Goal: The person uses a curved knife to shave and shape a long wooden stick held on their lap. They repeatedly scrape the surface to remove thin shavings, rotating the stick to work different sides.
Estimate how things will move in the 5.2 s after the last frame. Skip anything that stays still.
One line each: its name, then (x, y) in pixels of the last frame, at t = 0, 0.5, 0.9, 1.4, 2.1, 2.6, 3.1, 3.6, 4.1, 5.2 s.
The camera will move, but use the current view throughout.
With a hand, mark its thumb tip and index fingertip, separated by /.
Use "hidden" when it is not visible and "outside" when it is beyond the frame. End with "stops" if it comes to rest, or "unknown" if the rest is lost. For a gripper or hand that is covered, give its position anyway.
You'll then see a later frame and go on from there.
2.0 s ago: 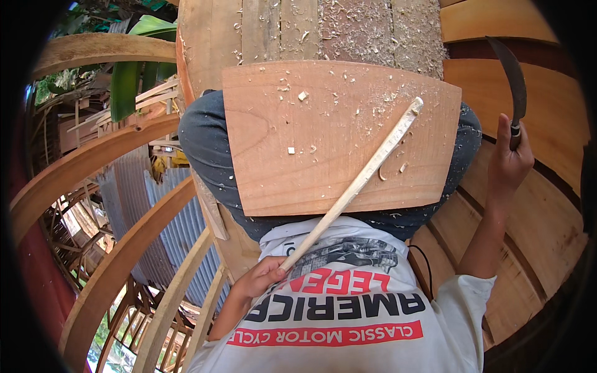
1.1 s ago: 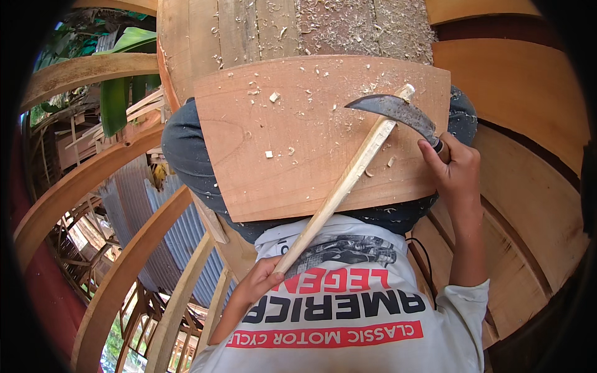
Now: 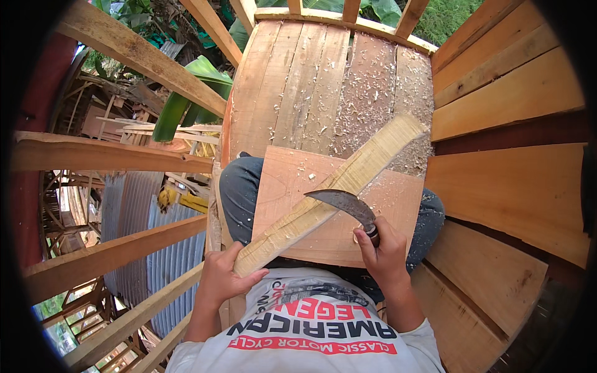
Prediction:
long pale wooden stick: (328, 194) (336, 197) (310, 209) (310, 208) (315, 214) (317, 216) (325, 220) (333, 222) (336, 222) (341, 229)
curved knife: (353, 205) (367, 215) (348, 207) (341, 207) (375, 169) (342, 203) (341, 213) (354, 212) (366, 189) (350, 223)
left hand: (267, 275)/(247, 260) (279, 277)/(264, 262) (276, 279)/(263, 271) (278, 278)/(271, 268) (280, 283)/(271, 279) (280, 285)/(273, 276) (283, 287)/(272, 278) (286, 287)/(272, 279) (289, 286)/(275, 277) (287, 291)/(273, 281)
right hand: (355, 233)/(368, 232) (371, 231)/(391, 241) (354, 226)/(371, 230) (346, 217)/(371, 224) (374, 181)/(399, 196) (348, 211)/(378, 218) (349, 218)/(378, 225) (364, 212)/(392, 219) (365, 203)/(391, 211) (379, 199)/(400, 204)

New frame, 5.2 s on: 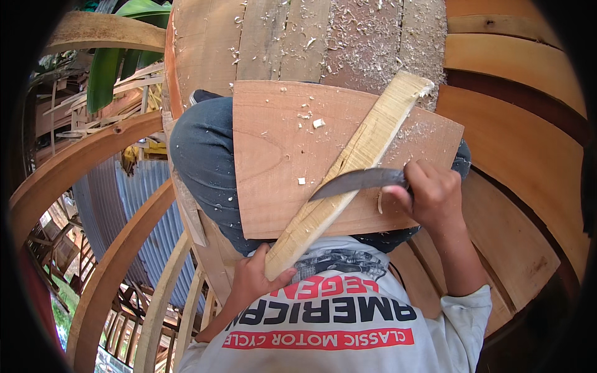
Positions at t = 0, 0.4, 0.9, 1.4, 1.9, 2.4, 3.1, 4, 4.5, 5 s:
long pale wooden stick: (349, 177) (349, 174) (347, 176) (342, 175) (338, 174) (333, 173) (330, 168) (329, 165) (330, 170) (326, 163)
curved knife: (371, 178) (388, 149) (375, 169) (425, 105) (414, 102) (415, 109) (410, 107) (418, 114) (443, 112) (415, 122)
left hand: (296, 270)/(273, 255) (298, 269)/(277, 254) (295, 271)/(280, 251) (292, 271)/(281, 251) (290, 270)/(284, 250) (287, 270)/(286, 253) (280, 272)/(284, 262) (277, 269)/(282, 265) stops
right hand: (413, 150)/(436, 158) (420, 141)/(437, 155) (405, 162)/(426, 171) (410, 148)/(428, 155) (414, 149)/(426, 156) (425, 163)/(421, 154) (422, 162)/(420, 148) (417, 176)/(409, 172) (429, 176)/(432, 174) (408, 193)/(409, 183)

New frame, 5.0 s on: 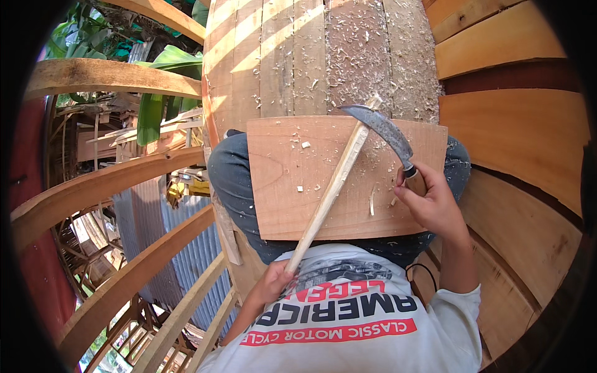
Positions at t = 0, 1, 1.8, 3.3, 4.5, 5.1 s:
long pale wooden stick: (336, 185) (343, 189) (348, 196) (337, 161) (338, 186) (342, 184)
curved knife: (390, 133) (446, 112) (378, 165) (395, 177) (435, 113) (437, 110)
left hand: (292, 273)/(299, 273) (293, 273)/(304, 275) (294, 275)/(300, 279) (304, 246)/(279, 235) (311, 265)/(293, 265) (312, 265)/(296, 263)
right hand: (394, 196)/(395, 187) (437, 155)/(443, 158) (388, 216)/(394, 208) (396, 192)/(406, 198) (438, 133)/(450, 153) (442, 131)/(456, 150)

